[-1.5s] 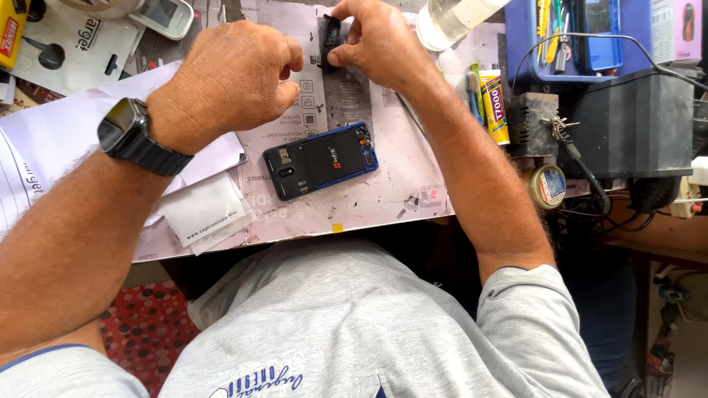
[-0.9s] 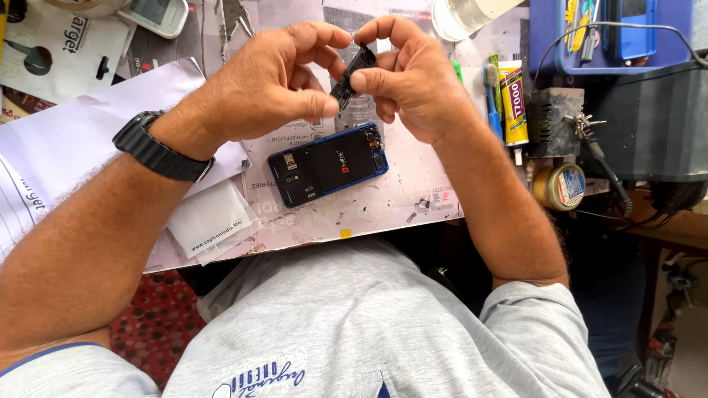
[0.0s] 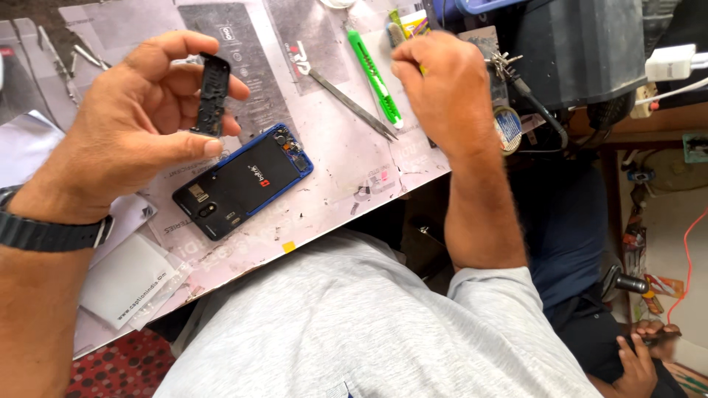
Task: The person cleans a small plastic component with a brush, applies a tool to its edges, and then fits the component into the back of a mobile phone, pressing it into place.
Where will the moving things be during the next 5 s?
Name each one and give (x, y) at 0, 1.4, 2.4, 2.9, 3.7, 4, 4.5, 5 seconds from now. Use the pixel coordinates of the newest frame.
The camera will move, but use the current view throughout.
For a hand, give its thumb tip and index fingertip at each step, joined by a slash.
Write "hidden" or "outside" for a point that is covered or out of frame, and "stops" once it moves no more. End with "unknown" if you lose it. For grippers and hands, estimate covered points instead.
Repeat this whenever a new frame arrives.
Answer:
small black plastic phone component: (211, 95) (223, 109) (218, 111) (226, 115) (232, 125) stops
blue toothbrush: (397, 38) (394, 61) (295, 111) (292, 113) (306, 93) (298, 103) (307, 102) (302, 121)
left hand: (224, 152)/(223, 50) (226, 163)/(226, 60) (226, 165)/(222, 64) (233, 162)/(232, 71) (234, 169)/(240, 78) stops
right hand: (390, 64)/(397, 55) (399, 72)/(408, 70) (279, 125)/(278, 97) (272, 128)/(262, 125) (278, 97)/(275, 93) (270, 99)/(264, 98) (285, 106)/(283, 98) (281, 137)/(275, 138)

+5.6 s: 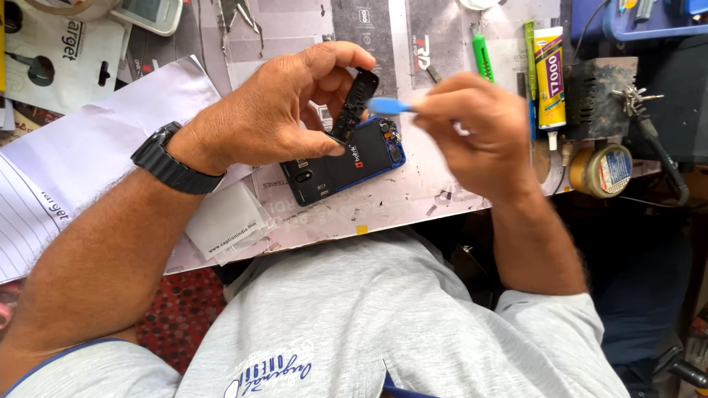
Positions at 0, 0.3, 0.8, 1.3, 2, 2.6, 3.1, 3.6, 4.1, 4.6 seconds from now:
small black plastic phone component: (354, 105) (355, 115) (354, 104) (348, 97) (333, 75) (319, 48) (325, 56) stops
blue toothbrush: (442, 111) (507, 106) (535, 85) (508, 78) stops
green utility knife: (485, 66) (485, 66) (485, 66) (503, 59) (406, 62) (427, 19) (407, 19) (399, 33) (398, 43) (399, 39)
left hand: (340, 150)/(374, 60) (339, 160)/(375, 69) (341, 151)/(371, 62) (337, 144)/(363, 55) (330, 121)/(339, 28) (336, 92)/(299, 4) (341, 105)/(314, 15) (342, 103)/(311, 17) stops
right hand: (415, 113)/(421, 103) (491, 93)/(501, 91) (520, 81)/(531, 75) (487, 92)/(501, 88) (422, 124)/(408, 86) (446, 169)/(426, 84) (390, 105)/(395, 78) (379, 107)/(382, 82) stops

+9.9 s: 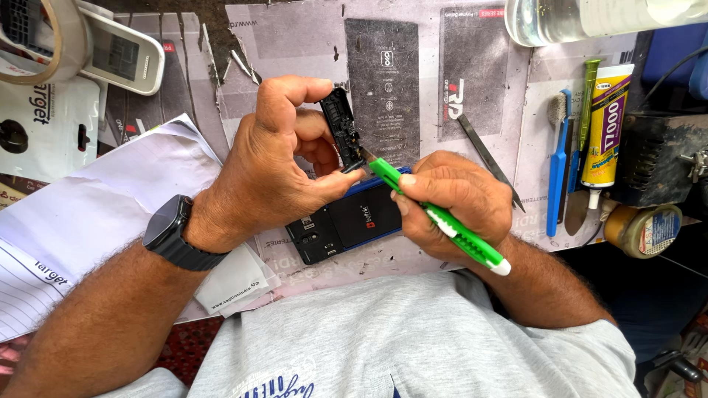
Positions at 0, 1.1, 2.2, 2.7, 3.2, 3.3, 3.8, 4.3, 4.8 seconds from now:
small black plastic phone component: (342, 129) (340, 128) (346, 135) (348, 137) (347, 134) (348, 137) (395, 210) (421, 285) (430, 299)
green utility knife: (439, 216) (441, 214) (436, 209) (434, 211) (447, 208) (485, 196) (528, 172) stops
left hand: (360, 169)/(326, 91) (357, 169)/(323, 90) (360, 177)/(330, 100) (362, 179)/(331, 102) (362, 174)/(330, 106) (365, 177)/(332, 99) (381, 237)/(402, 193) (410, 285)/(450, 298) (415, 284)/(458, 316)
right hand: (395, 191)/(406, 178) (400, 187)/(405, 176) (395, 182)/(406, 173) (393, 187)/(404, 176) (413, 177)/(430, 175) (457, 166)/(476, 166) (502, 217)/(528, 198) (480, 282)/(424, 255) (447, 326)/(431, 273)

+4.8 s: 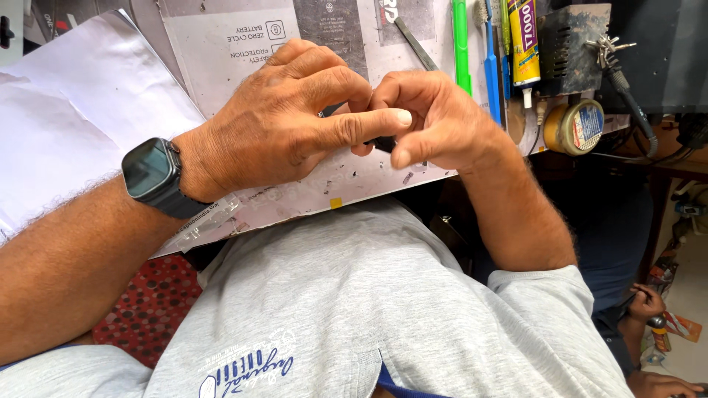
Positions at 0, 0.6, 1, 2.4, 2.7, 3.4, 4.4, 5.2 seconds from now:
small black plastic phone component: (383, 143) (379, 96) (383, 115) (368, 114) (368, 113) (366, 119) (374, 105) (360, 83)
blue and black smartphone: (330, 115) (313, 125) (316, 124) (317, 125) (317, 125) (321, 127) (327, 115) (324, 127)
left hand: (368, 140)/(407, 128) (304, 172)/(291, 112) (295, 152)/(300, 106) (317, 161)/(322, 103) (316, 161)/(320, 99) (315, 145)/(319, 100) (317, 134)/(339, 85) (350, 82)/(344, 77)
right hand: (402, 165)/(382, 130) (369, 129)/(376, 55) (377, 151)/(374, 79) (372, 156)/(359, 91) (373, 156)/(359, 91) (367, 158)/(359, 100) (377, 124)/(382, 56) (362, 110)/(354, 82)

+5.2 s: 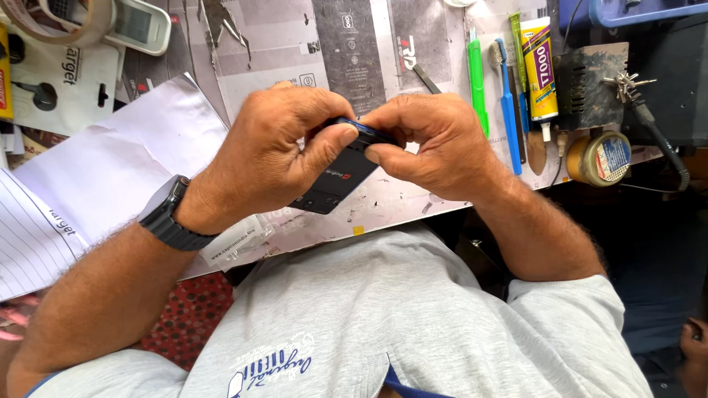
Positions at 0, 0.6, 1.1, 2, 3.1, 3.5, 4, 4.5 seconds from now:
small black plastic phone component: (368, 134) (357, 128) (369, 152) (368, 142) (391, 154) (391, 169) hidden hidden
blue and black smartphone: (340, 169) (342, 159) (355, 166) (337, 182) (329, 151) (325, 167) stops
left hand: (357, 136)/(353, 130) (351, 126)/(342, 119) (362, 156)/(354, 136) (351, 130)/(355, 136) (375, 168)/(392, 152) (381, 172)/(375, 146) (381, 166)/(375, 148) (371, 163)/(374, 151)
right hand: (373, 155)/(365, 131) (378, 147)/(368, 126) (382, 163)/(382, 145) (385, 159)/(376, 153) (397, 163)/(392, 145) (387, 170)/(385, 160) (378, 179)/(384, 153) (377, 176)/(381, 156)

